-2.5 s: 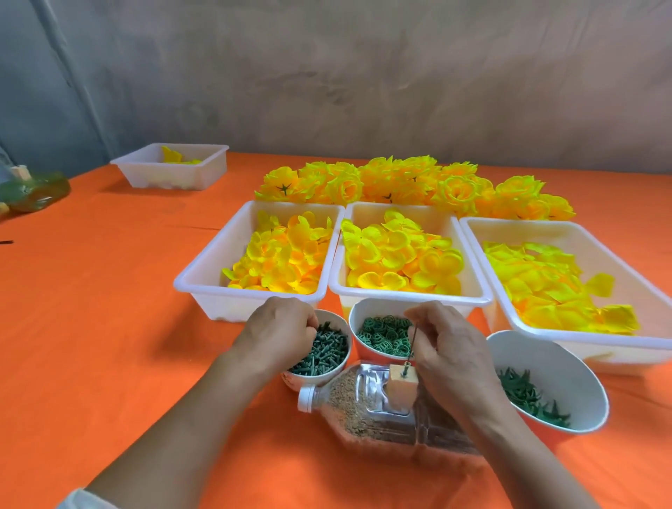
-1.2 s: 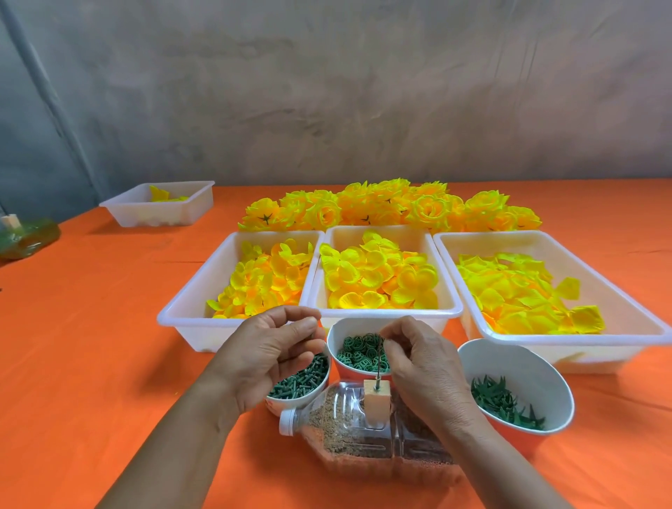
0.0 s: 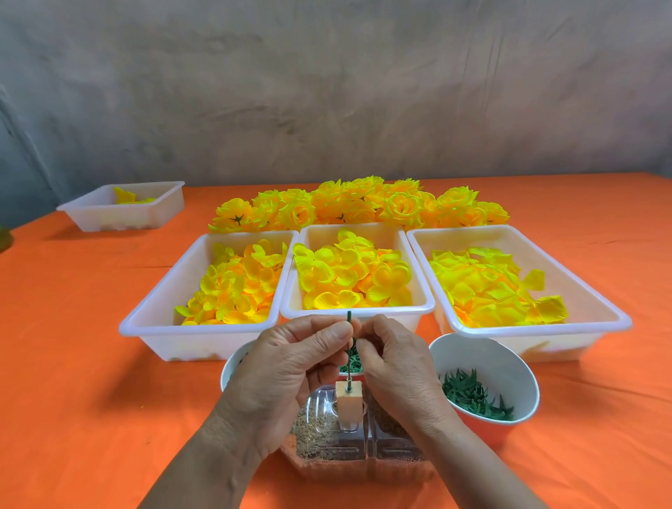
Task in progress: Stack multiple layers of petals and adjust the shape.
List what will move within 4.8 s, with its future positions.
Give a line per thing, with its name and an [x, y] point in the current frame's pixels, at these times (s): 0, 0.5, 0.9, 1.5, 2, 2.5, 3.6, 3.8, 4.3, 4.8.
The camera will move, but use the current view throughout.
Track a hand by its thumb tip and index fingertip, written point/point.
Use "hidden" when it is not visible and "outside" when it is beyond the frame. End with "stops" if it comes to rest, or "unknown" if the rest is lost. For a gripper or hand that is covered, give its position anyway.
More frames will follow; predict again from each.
short green plastic stem: [349, 318] [348, 322] [347, 323] [350, 337] [349, 372] [350, 374] [347, 381] stops
yellow four-lobed petal layer: hidden hidden hidden hidden hidden hidden hidden hidden [225, 271] [264, 283]
left hand: [346, 334]/[359, 327] [351, 342]/[357, 327] [361, 346]/[354, 328] [357, 353]/[355, 341] [357, 387]/[354, 369] [354, 387]/[354, 366] [252, 284]/[239, 289] [234, 285]/[224, 275] [218, 277]/[221, 272] [259, 283]/[240, 269]
right hand: [361, 335]/[352, 334] [358, 335]/[352, 336] [359, 335]/[352, 336] [359, 338]/[352, 337] [361, 338]/[352, 335] [362, 337]/[352, 336] [356, 347]/[347, 347] [355, 347]/[347, 348] [355, 347]/[347, 347] [355, 337]/[347, 339]

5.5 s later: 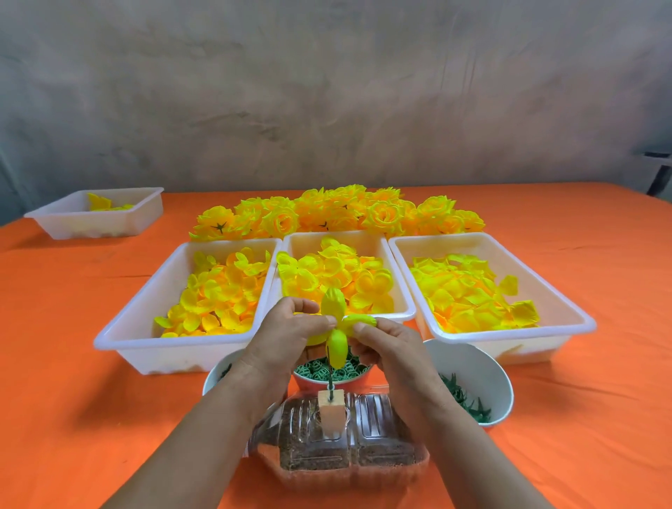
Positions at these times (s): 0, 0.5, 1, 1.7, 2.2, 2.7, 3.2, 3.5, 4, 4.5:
yellow four-lobed petal layer: [339, 324] [338, 331] [335, 322] [330, 327] [329, 306] [319, 297] [318, 300] [320, 296] [326, 307] [323, 337]
left hand: [334, 318]/[323, 307] [345, 326]/[333, 308] [330, 316]/[321, 290] [325, 311]/[321, 296] [321, 301]/[330, 282] [307, 308]/[311, 275] [283, 275]/[307, 264] [276, 265]/[306, 272] [317, 291]/[311, 270] [314, 324]/[327, 312]
right hand: [350, 328]/[346, 337] [347, 316]/[343, 332] [347, 295]/[329, 317] [328, 325]/[327, 321] [334, 301]/[344, 299] [335, 306]/[333, 306] [343, 313]/[331, 313] [338, 310]/[338, 306] [337, 297]/[342, 286] [329, 315]/[323, 308]

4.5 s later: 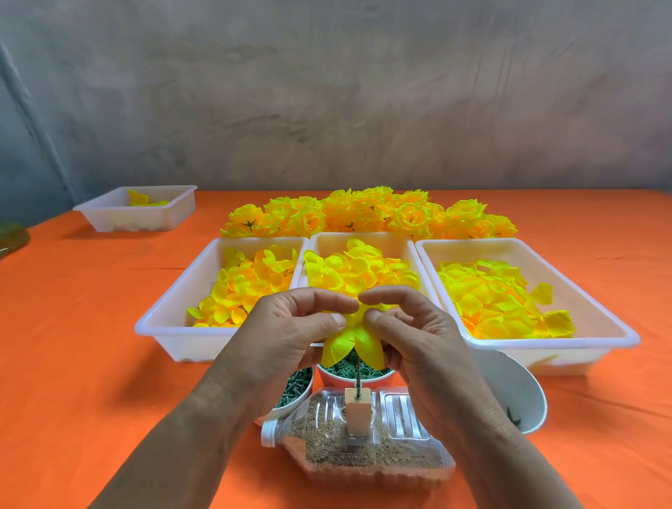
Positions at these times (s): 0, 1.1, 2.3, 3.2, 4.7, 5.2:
yellow four-lobed petal layer: [355, 334] [355, 347] [356, 352] [360, 382] [363, 398] [360, 395]
left hand: [345, 320]/[360, 309] [355, 354]/[365, 318] [355, 362]/[365, 323] [358, 394]/[364, 363] [396, 406]/[377, 392] [379, 400]/[370, 391]
right hand: [361, 312]/[357, 305] [351, 342]/[356, 322] [357, 345]/[358, 325] [364, 367]/[360, 360] [381, 333]/[372, 336] [362, 341]/[366, 345]

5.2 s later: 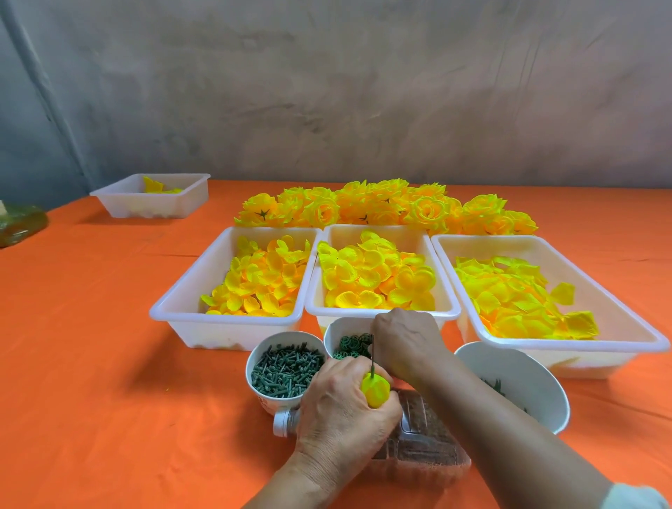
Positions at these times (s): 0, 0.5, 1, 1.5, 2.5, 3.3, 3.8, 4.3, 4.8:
green plastic ring cup: hidden hidden hidden [366, 320] [367, 336] [370, 343] [376, 367] [375, 371] [374, 374]
left hand: [394, 396]/[385, 386] [393, 391]/[385, 385] [389, 392]/[382, 386] [390, 393]/[377, 388] [384, 393]/[375, 397] [383, 392]/[373, 393] [397, 390]/[372, 377] [395, 385]/[372, 380] [401, 387]/[369, 385]
right hand: [376, 335]/[380, 339] [377, 331]/[376, 333] [372, 331]/[366, 331] [370, 321]/[373, 322] [367, 356]/[364, 334] [372, 363]/[359, 306] [379, 399]/[362, 358] [364, 371]/[361, 367] [369, 381]/[359, 372]

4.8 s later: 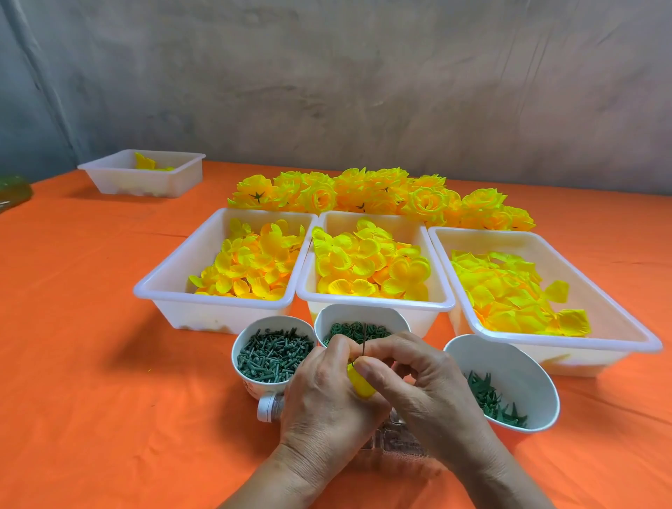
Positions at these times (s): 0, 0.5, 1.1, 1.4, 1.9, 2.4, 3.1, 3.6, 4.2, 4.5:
yellow four-lobed petal layer: [361, 380] [363, 382] [360, 391] [359, 391] [357, 394] [359, 386] [363, 383] [368, 385] [371, 370] [364, 372]
left hand: [392, 375]/[359, 372] [392, 386]/[369, 356] [366, 371]/[363, 365] [364, 371]/[362, 368] [364, 375]/[359, 372] [362, 368]/[367, 362] [342, 364]/[363, 344] [352, 379]/[372, 356] [411, 344]/[400, 369] [407, 359]/[378, 365]
right hand: [358, 367]/[349, 357] [374, 366]/[357, 352] [368, 364]/[364, 366] [366, 368]/[367, 376] [371, 369]/[370, 378] [380, 362]/[370, 362] [387, 348]/[374, 351] [379, 362]/[372, 364] [410, 369]/[400, 334] [410, 367]/[400, 332]

